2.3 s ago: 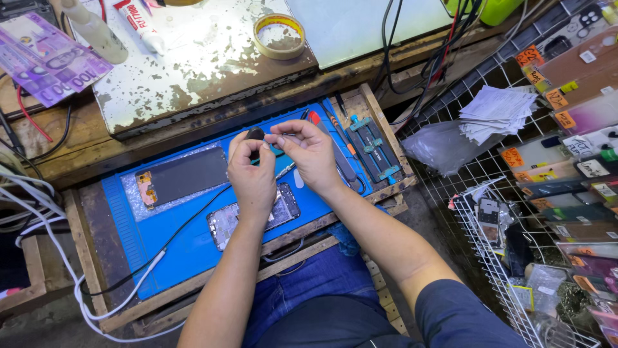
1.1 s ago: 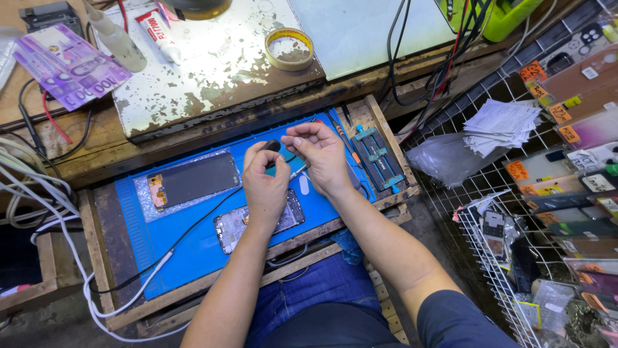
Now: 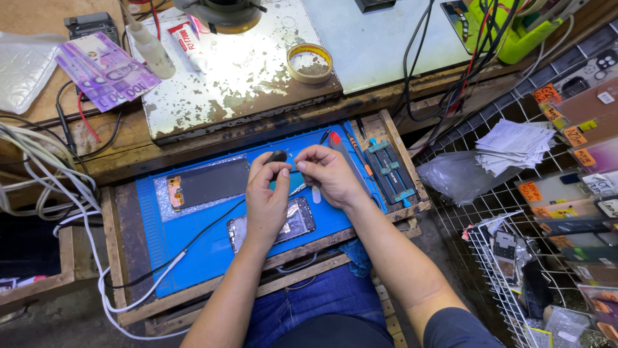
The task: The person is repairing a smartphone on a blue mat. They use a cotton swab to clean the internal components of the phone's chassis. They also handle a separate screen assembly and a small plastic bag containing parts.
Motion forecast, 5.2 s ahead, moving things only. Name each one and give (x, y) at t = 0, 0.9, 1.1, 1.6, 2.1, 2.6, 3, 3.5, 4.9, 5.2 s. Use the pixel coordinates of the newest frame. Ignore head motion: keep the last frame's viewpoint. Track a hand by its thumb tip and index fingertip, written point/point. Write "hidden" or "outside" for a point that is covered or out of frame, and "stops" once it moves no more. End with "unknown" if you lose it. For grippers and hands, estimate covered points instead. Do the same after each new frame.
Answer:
small black lighter-like object with red end: (278, 157) (277, 162) (276, 161) (265, 162) (196, 161) (206, 168) (242, 172) (259, 176) (264, 177) (231, 126)
tiny thin phone component: (294, 171) (291, 171) (290, 170) (286, 171) (279, 174) (264, 178) (267, 164) (269, 168) hidden hidden
left hand: (287, 171)/(289, 168) (285, 171)/(286, 173) (282, 173)/(286, 171) (277, 171)/(273, 171) (218, 175)/(211, 169) (216, 188)/(216, 173) (245, 190)/(250, 179) (263, 190)/(256, 169) (264, 188)/(261, 167) (235, 138)/(222, 123)
right hand: (301, 164)/(299, 161) (297, 166)/(296, 164) (296, 164)/(294, 166) (294, 163)/(294, 161) (283, 173)/(281, 174) (268, 180)/(268, 176) (269, 167)/(266, 157) (272, 172)/(266, 166) (325, 201)/(326, 193) (319, 186)/(322, 181)

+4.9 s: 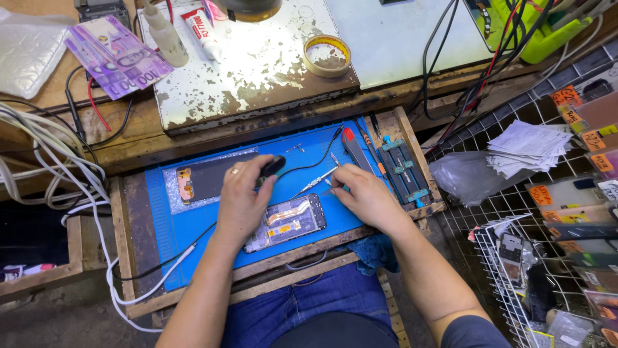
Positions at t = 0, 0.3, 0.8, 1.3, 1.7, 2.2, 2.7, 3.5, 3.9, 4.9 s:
small black lighter-like object with red end: (272, 166) (240, 113) (242, 98) (240, 93) stops
left hand: (273, 178)/(270, 157) (245, 125)/(232, 109) (249, 108)/(233, 93) (246, 111)/(226, 91) (246, 113)/(225, 92) (240, 115)/(226, 98) (288, 154)/(288, 143) (285, 149)/(282, 146) (277, 141)/(276, 142) (283, 144)/(280, 145)
right hand: (334, 193)/(336, 185) (329, 177)/(333, 172) (296, 114)/(300, 111) (256, 99)/(250, 90) (256, 96)/(249, 88) (281, 140)/(279, 144) (308, 121)/(293, 127) (303, 125)/(285, 133) (292, 138)/(288, 136) (290, 141)/(289, 141)

